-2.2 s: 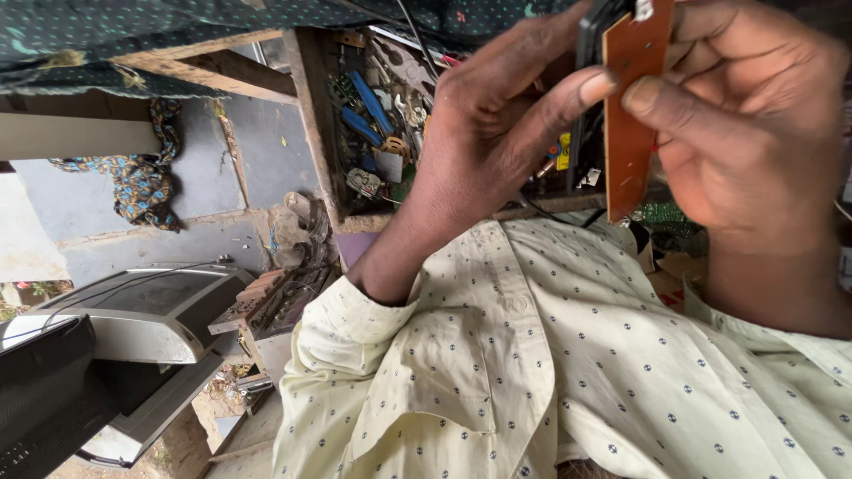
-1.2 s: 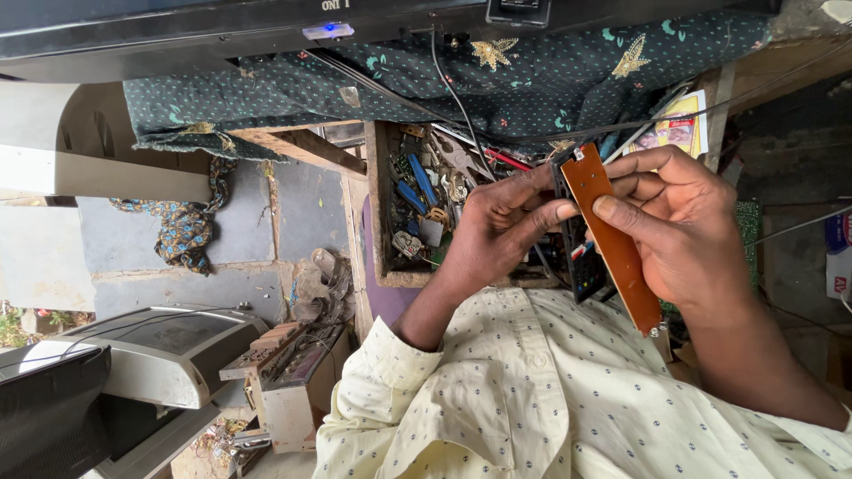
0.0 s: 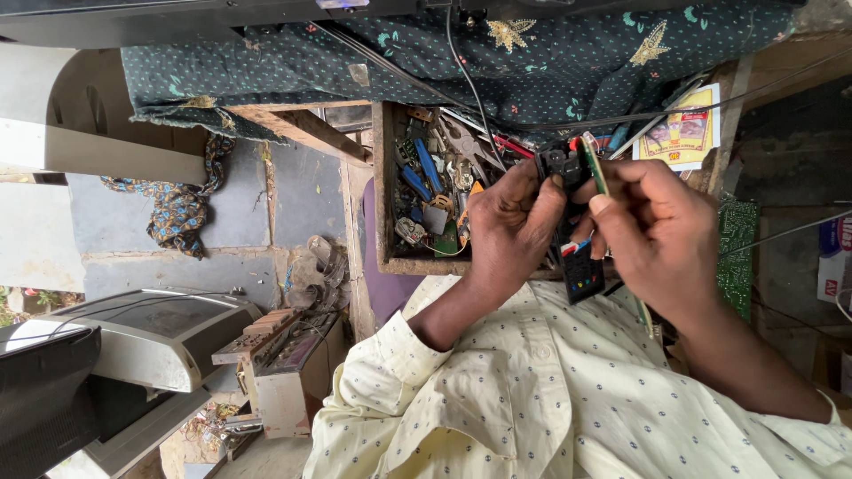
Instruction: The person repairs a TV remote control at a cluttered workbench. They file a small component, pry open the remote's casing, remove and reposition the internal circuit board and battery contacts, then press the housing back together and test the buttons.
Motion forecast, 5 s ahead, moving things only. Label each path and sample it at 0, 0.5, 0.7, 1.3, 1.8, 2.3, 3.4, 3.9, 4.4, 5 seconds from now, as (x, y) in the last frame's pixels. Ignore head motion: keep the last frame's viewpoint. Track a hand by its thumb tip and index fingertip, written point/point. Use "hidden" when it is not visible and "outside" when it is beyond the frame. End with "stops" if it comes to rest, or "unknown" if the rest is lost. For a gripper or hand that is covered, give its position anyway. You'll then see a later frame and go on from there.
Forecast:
black remote control casing with keypad: (572, 226) (582, 219) (584, 219) (586, 224) (589, 229) (593, 247) (581, 241) (578, 231) (581, 234) (582, 238)
green and orange circuit board: (618, 233) (655, 231) (656, 230) (643, 230) (640, 232) (620, 217) (605, 207) (597, 196) (598, 202) (603, 207)
left hand: (556, 179)/(563, 167) (560, 184)/(551, 131) (556, 183)/(538, 118) (567, 182)/(576, 162) (579, 190)/(589, 171) (580, 199)/(591, 183) (579, 196)/(586, 187) (576, 193)/(587, 180) stops
right hand: (603, 198)/(597, 184) (664, 187)/(624, 179) (671, 193)/(625, 181) (662, 203)/(628, 173) (626, 221)/(627, 172) (587, 227)/(617, 172) (589, 207)/(602, 172) (599, 189)/(607, 153) (595, 174)/(613, 173) (594, 176)/(619, 183)

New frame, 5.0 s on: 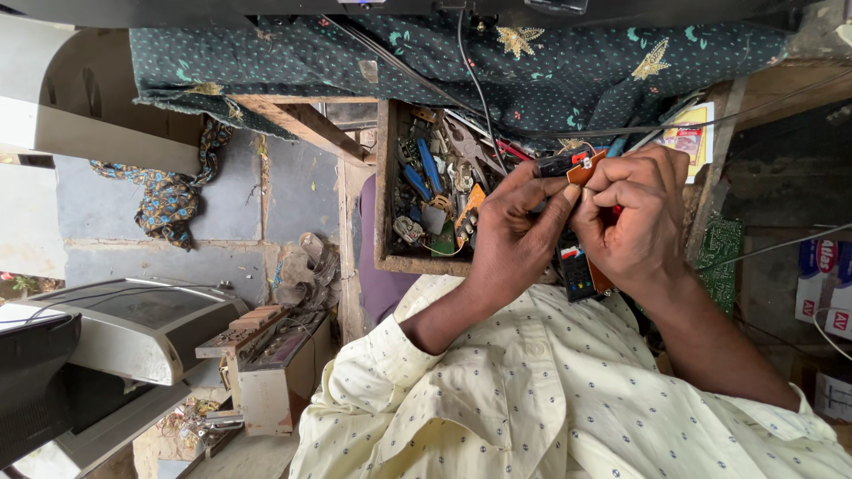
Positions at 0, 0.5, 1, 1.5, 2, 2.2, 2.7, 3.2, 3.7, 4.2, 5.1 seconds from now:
black remote control casing with keypad: (570, 242) (568, 235) (574, 238) (570, 236) (566, 238) (565, 238) (572, 228) (565, 213) (569, 229) stops
green and orange circuit board: (591, 213) (593, 221) (599, 229) (599, 226) (588, 228) (587, 229) (605, 228) (630, 261) (621, 262) stops
left hand: (571, 194)/(582, 183) (564, 191)/(572, 183) (569, 196)/(574, 192) (567, 191)/(569, 186) (561, 192)/(563, 198) (561, 191)/(563, 195) (571, 191)/(577, 177) (565, 186)/(572, 167) (579, 211)/(587, 189) (586, 214)/(592, 184) (584, 213)/(588, 180)
right hand: (583, 183)/(607, 189) (616, 185)/(637, 177) (598, 187)/(609, 165) (607, 202)/(610, 188) (595, 205)/(602, 186) (596, 206)/(604, 186) (617, 202)/(616, 182) (633, 236)/(600, 214) stops

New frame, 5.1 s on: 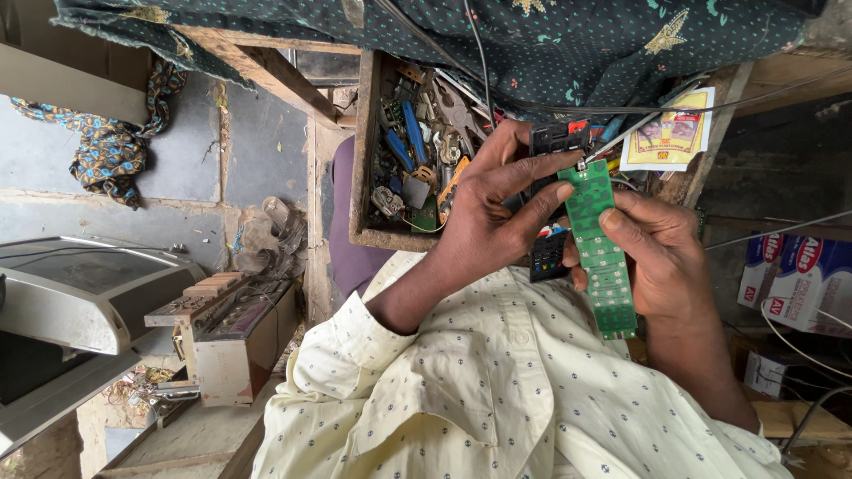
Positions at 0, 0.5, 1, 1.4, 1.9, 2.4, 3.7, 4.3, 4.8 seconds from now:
black remote control casing with keypad: (554, 216) (553, 215) (553, 215) (553, 213) (554, 193) (556, 201) (559, 210) (553, 211) (544, 220)
green and orange circuit board: (599, 249) (598, 247) (600, 248) (598, 246) (625, 234) (615, 211) (602, 219) (572, 188) (563, 196)
left hand: (568, 194)/(577, 157) (569, 192)/(578, 158) (570, 194)/(579, 158) (569, 192)/(576, 157) (547, 174)/(559, 136) (547, 173)/(518, 133) (545, 150)/(541, 128) (543, 139)/(538, 131) (533, 133)/(533, 129)
right hand: (611, 216)/(583, 196) (611, 214)/(582, 196) (612, 217)/(583, 197) (611, 216)/(583, 195) (653, 205)/(612, 171) (622, 196)/(611, 160) (594, 208)/(597, 166) (570, 213)/(581, 168) (560, 223)/(571, 181)

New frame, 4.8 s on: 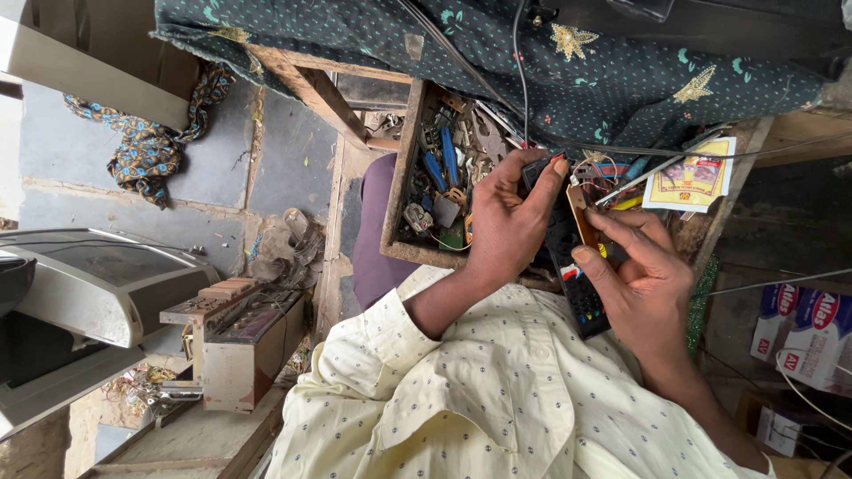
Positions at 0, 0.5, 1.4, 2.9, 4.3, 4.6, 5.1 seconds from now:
black remote control casing with keypad: (564, 247) (555, 248) (568, 215) (560, 195) (572, 194) (575, 198) (580, 186)
green and orange circuit board: (584, 226) (576, 231) (660, 225) (708, 232) (753, 262) (741, 260) (717, 219)
left hand: (559, 165)/(559, 162) (548, 164)/(559, 151) (498, 152)/(500, 134) (470, 139)/(473, 124) (485, 125)/(465, 164) (473, 136)/(459, 172) (460, 145)/(471, 129)
right hand: (580, 252)/(593, 213) (571, 259)/(586, 220) (595, 255)/(655, 181) (650, 249)/(667, 186) (686, 261)/(691, 279) (672, 262)/(666, 261) (644, 239)/(663, 193)

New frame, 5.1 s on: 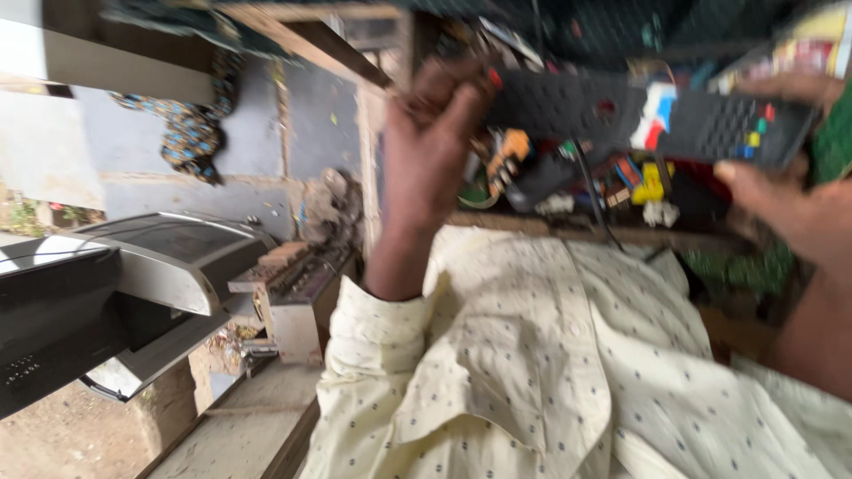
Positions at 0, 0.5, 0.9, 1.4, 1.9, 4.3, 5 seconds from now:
black remote control casing with keypad: (636, 116) (617, 122) (573, 155) (560, 164) (546, 164) (396, 231) (402, 232)
green and orange circuit board: (836, 136) (791, 145) (689, 218) (648, 229) (634, 238) hidden hidden
left hand: (479, 87)/(491, 65) (488, 86)/(488, 62) (482, 81)/(489, 59) (479, 75)/(484, 75) (483, 73)/(493, 61) (312, 180)/(330, 158) (316, 181)/(339, 159)
right hand: (725, 171)/(754, 108) (691, 178)/(718, 122) (628, 236)/(664, 170) (602, 245)/(633, 180) (587, 264)/(612, 190) unknown

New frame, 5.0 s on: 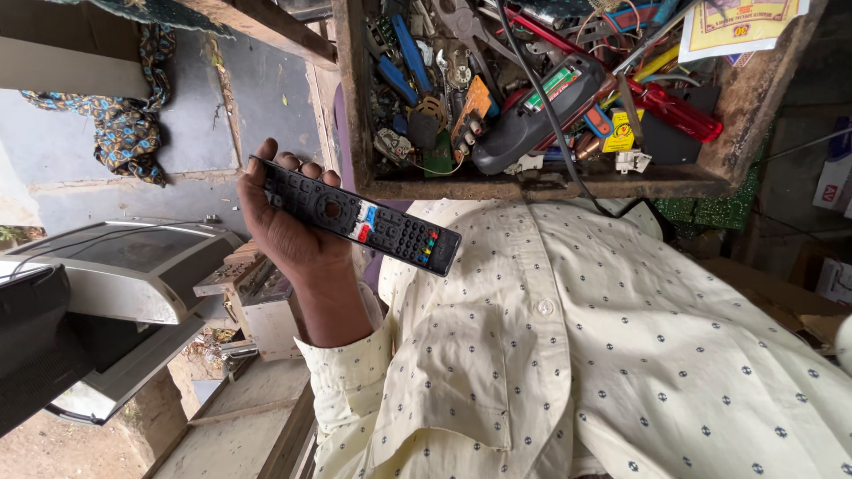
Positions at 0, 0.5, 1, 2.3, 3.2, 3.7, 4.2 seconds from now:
black remote control casing with keypad: (353, 217) (342, 213) (326, 223) (348, 208) (512, 175) (518, 178) (522, 173)
small silver-white button piece: (632, 161) hidden hidden (624, 132) (608, 146) (590, 161) (592, 147)
left hand: (244, 170)/(269, 143) (228, 165)/(253, 138) (226, 174)/(248, 153) (246, 149)/(269, 129) (431, 91)/(461, 92) (437, 94)/(470, 89) (444, 89)/(479, 98)

